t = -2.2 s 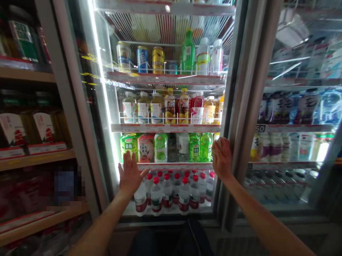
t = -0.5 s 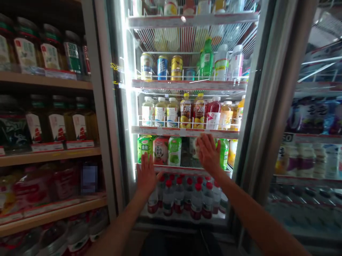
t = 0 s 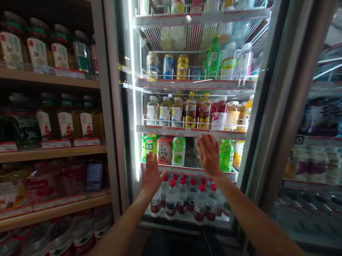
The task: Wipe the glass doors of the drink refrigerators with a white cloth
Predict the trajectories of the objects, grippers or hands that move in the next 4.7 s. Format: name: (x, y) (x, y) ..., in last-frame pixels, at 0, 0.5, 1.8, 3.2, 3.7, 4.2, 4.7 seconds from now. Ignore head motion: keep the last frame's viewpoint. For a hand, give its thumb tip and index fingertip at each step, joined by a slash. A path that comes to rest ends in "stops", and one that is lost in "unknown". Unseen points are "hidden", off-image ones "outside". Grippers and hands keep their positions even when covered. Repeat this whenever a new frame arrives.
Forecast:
white cloth: (200, 145) (203, 141) (173, 153) (139, 158) (170, 150) (197, 155) (224, 152)
left hand: (165, 168)/(155, 154) (164, 168)/(155, 155) (155, 171)/(151, 158) (121, 174)/(116, 160) (152, 173)/(148, 159) (176, 173)/(174, 157) (192, 173)/(192, 156)
right hand: (200, 150)/(197, 139) (199, 147)/(197, 136) (177, 160)/(168, 154) (141, 168)/(133, 163) (172, 164)/(163, 157) (200, 169)/(191, 161) (224, 163)/(219, 152)

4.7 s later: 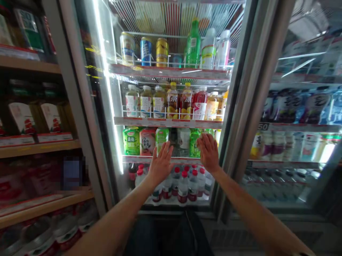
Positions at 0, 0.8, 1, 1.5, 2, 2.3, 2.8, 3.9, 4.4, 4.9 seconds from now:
white cloth: (202, 141) (192, 123) (183, 128) (141, 107) (116, 101) (170, 113) (172, 111) (179, 101) (162, 107) (141, 114)
left hand: (172, 162)/(172, 147) (192, 142)/(193, 129) (199, 137)/(201, 125) (156, 119)/(152, 106) (132, 107)/(127, 95) (167, 123)/(172, 114) (170, 123)/(176, 114) (181, 114)/(186, 104) (162, 119)/(167, 111) (146, 125)/(148, 116)
right hand: (202, 151)/(197, 141) (195, 134)/(196, 119) (211, 128)/(213, 113) (201, 126)/(204, 113) (201, 126)/(203, 113) (202, 126)/(203, 113) (203, 125)/(203, 113) (205, 126)/(213, 112) (192, 117)/(190, 105) (191, 119)/(190, 107)

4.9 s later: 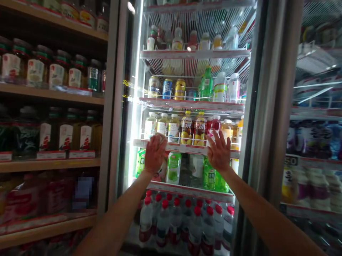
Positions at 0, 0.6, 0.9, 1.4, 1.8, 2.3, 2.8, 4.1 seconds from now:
white cloth: (159, 139) (133, 152) (168, 154) (168, 164) (130, 169) (138, 163) (145, 156) (160, 179)
left hand: (162, 150)/(165, 141) (146, 159)/(145, 149) (167, 165)/(172, 157) (166, 174)/(172, 166) (142, 173)/(140, 163) (151, 170)/(149, 160) (157, 166)/(158, 156) (154, 188)/(163, 180)

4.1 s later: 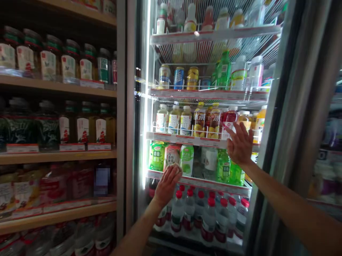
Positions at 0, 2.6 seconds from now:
white cloth: (175, 170) (214, 145)
left hand: (169, 179)/(178, 171) (189, 157)/(179, 141)
right hand: (227, 139)/(225, 128) (205, 158)/(201, 152)

